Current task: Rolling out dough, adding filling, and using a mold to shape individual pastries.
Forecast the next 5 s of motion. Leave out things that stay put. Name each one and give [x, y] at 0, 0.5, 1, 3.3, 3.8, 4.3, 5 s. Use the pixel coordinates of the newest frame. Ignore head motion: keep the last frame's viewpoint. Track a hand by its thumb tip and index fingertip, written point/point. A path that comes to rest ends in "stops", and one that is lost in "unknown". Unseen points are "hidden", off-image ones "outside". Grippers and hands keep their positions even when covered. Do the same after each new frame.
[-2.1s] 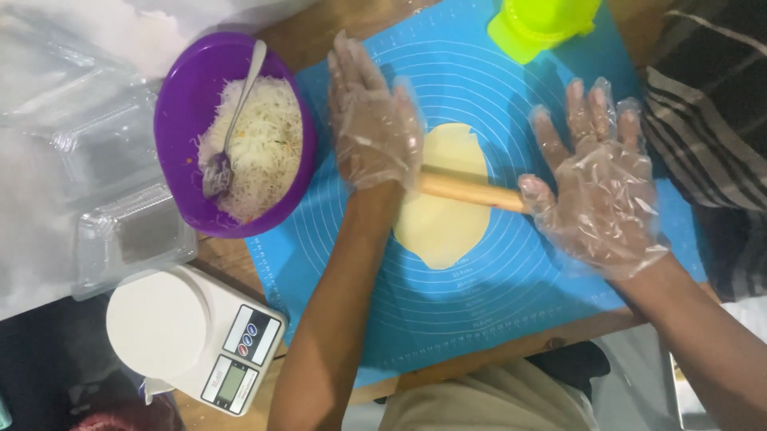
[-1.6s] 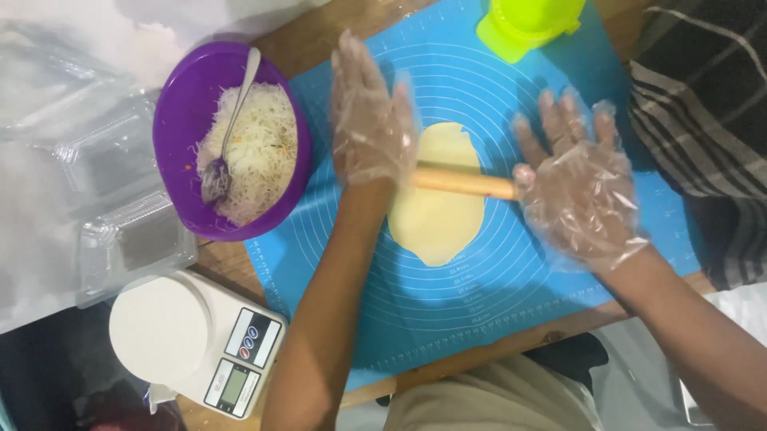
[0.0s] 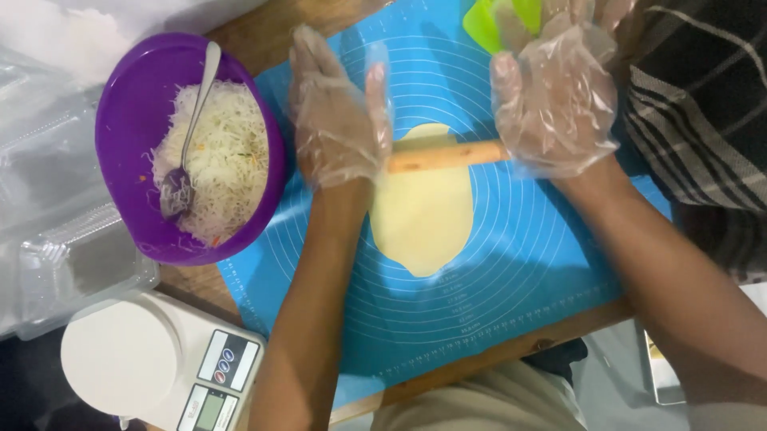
wooden rolling pin: [446, 156] [455, 195] [476, 249] [517, 292] [618, 147] [617, 141] [681, 187]
pale yellow dough sheet: [422, 201] [422, 201] [422, 201] [422, 201] [427, 201] [428, 201] [440, 249]
left hand: [379, 56]/[304, 28] [415, 146]/[346, 93] [437, 268]/[389, 209] [372, 148]/[379, 136] [419, 116]/[412, 115] [411, 126]/[406, 131] [424, 193]/[435, 214]
right hand: [504, 23]/[507, 65] [524, 120]/[516, 54] [514, 229]/[518, 161] [565, 284]/[545, 253] [644, 209]/[658, 183] [648, 205]/[673, 192] [523, 266]/[542, 182]

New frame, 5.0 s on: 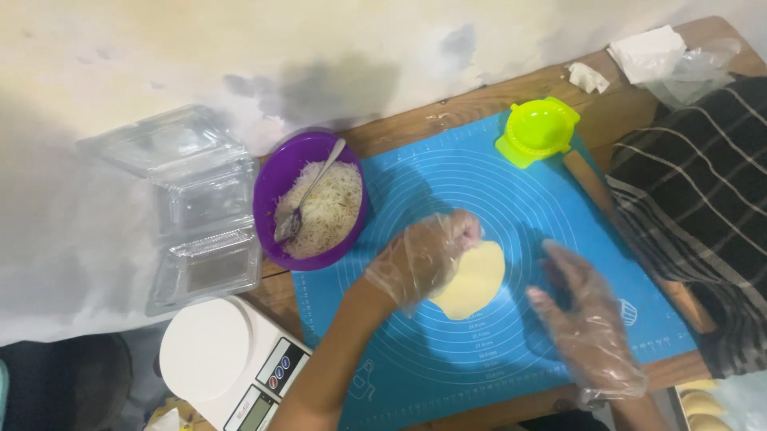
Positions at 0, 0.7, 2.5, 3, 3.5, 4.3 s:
wooden rolling pin: [635, 243] [635, 243] [470, 299] [469, 300] [468, 273] [457, 222]
left hand: [460, 235]/[466, 251] [401, 259]/[407, 258] [397, 289]/[404, 269] [455, 283]/[431, 233] [454, 233]/[426, 189] [441, 176]/[410, 139]
right hand: [528, 292]/[543, 240] [505, 274]/[504, 263] [527, 309]/[511, 277] [495, 296]/[495, 249] [492, 248]/[495, 197] [492, 184]/[493, 138]

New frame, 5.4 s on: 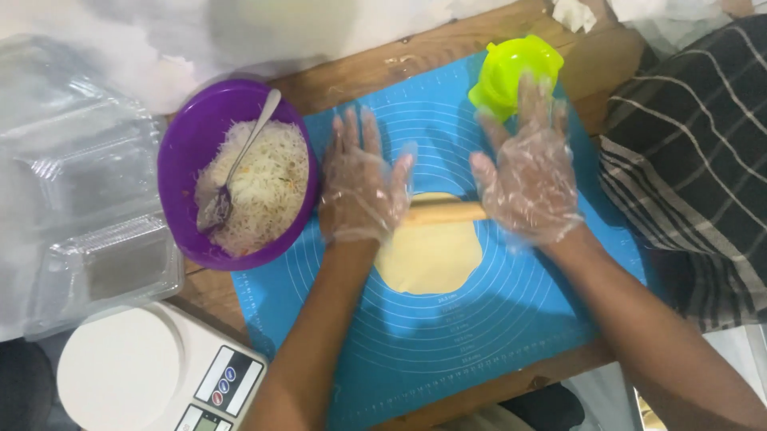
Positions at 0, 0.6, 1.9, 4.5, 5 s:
wooden rolling pin: [446, 212] [440, 190] [454, 228] [466, 269] [455, 273]
left hand: [411, 149]/[364, 106] [394, 107]/[355, 75] [411, 200]/[367, 151] [424, 267]/[389, 215] [403, 232]/[381, 185]
right hand: [477, 152]/[479, 107] [478, 103]/[485, 84] [559, 153]/[543, 124] [537, 206]/[508, 189] [527, 208]/[498, 198]

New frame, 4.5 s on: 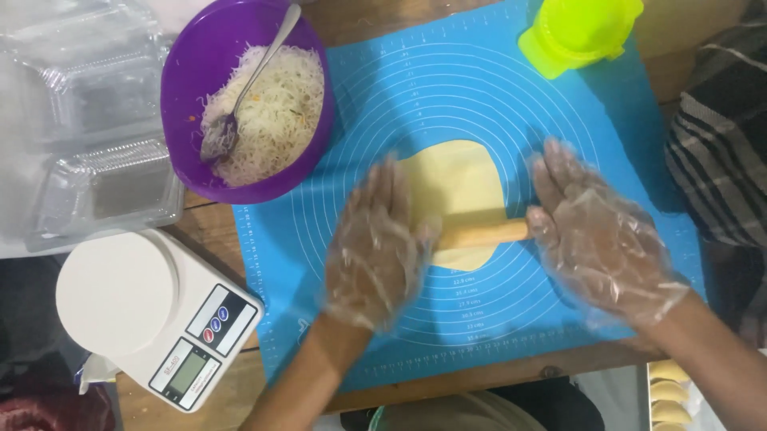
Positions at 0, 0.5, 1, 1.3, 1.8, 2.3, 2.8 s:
wooden rolling pin: [482, 233] [469, 238] [464, 267] [471, 294] [480, 246] [484, 239] [487, 238]
left hand: [434, 227]/[402, 163] [416, 187]/[398, 130] [407, 226]/[386, 175] [410, 253]/[384, 203] [429, 184]/[395, 122] [434, 188]/[403, 124] [455, 201]/[424, 133]
right hand: [580, 168]/[548, 140] [568, 170]/[535, 150] [522, 287]/[520, 220] [517, 309]/[525, 244] [528, 213]/[541, 142] [529, 201]/[532, 132] [513, 208]/[553, 135]

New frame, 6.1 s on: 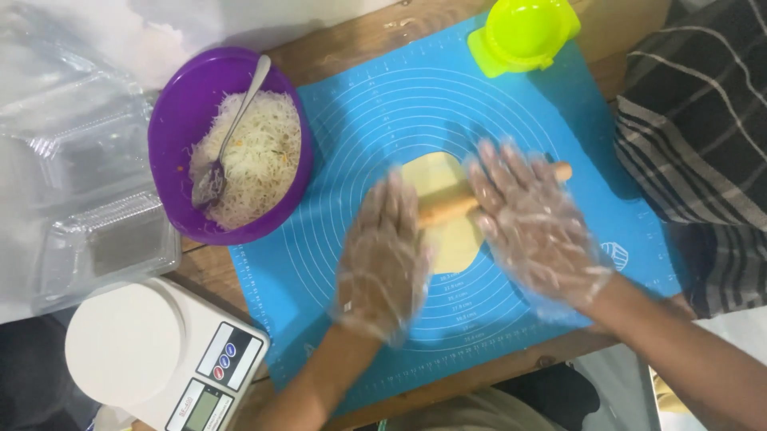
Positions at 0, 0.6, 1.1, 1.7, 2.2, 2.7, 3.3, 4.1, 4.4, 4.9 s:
wooden rolling pin: [467, 200] [501, 300] [580, 239] [620, 182] hidden hidden [620, 194] stops
pale yellow dough sheet: [440, 215] [440, 215] [431, 214] [432, 211] [425, 230] [466, 254] [488, 287] [404, 224] [408, 221] [404, 216]
lime green pastry mold: [524, 32] [524, 32] [524, 32] [524, 32] [507, 34] [481, 62] [379, 280] stops
left hand: [438, 242]/[415, 178] [387, 209]/[384, 175] [401, 166]/[389, 169] [398, 170]/[383, 174] [417, 187]/[421, 187] [454, 236]/[469, 241] [471, 277]/[490, 284] [370, 184]/[375, 181] [376, 184]/[376, 179] [373, 191]/[372, 190]
right hand: [478, 218]/[475, 157] [546, 262]/[503, 258] [587, 251]/[583, 215] [639, 196]/[625, 163] [513, 56]/[552, 11] [481, 70]/[539, 21] [508, 185]/[453, 166] [431, 202]/[431, 202] [435, 206]/[431, 203] [433, 201]/[429, 195]

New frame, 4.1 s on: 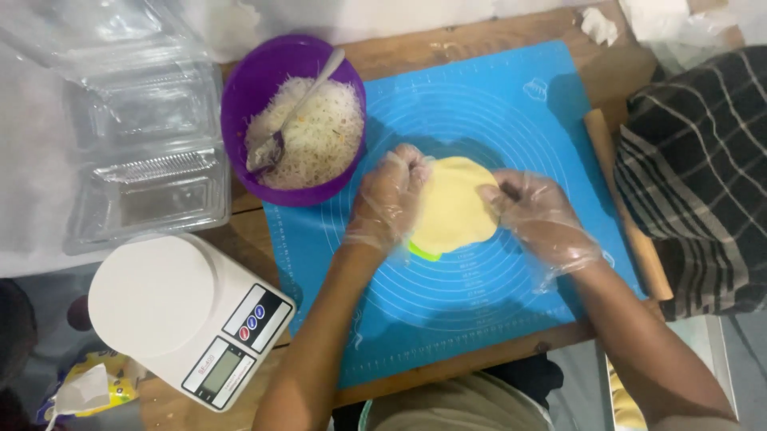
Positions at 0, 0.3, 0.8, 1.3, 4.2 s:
pale yellow dough sheet: [451, 205] [450, 205] [443, 203] [443, 210] [430, 208]
left hand: [426, 166]/[426, 166] [427, 168]/[424, 166] [416, 178]/[413, 177] [426, 188]/[420, 167] [372, 176]/[382, 161]
right hand: [481, 186]/[479, 187] [479, 193]/[473, 191] [476, 189]/[470, 184] [473, 181]/[466, 169] [440, 256]/[439, 232]

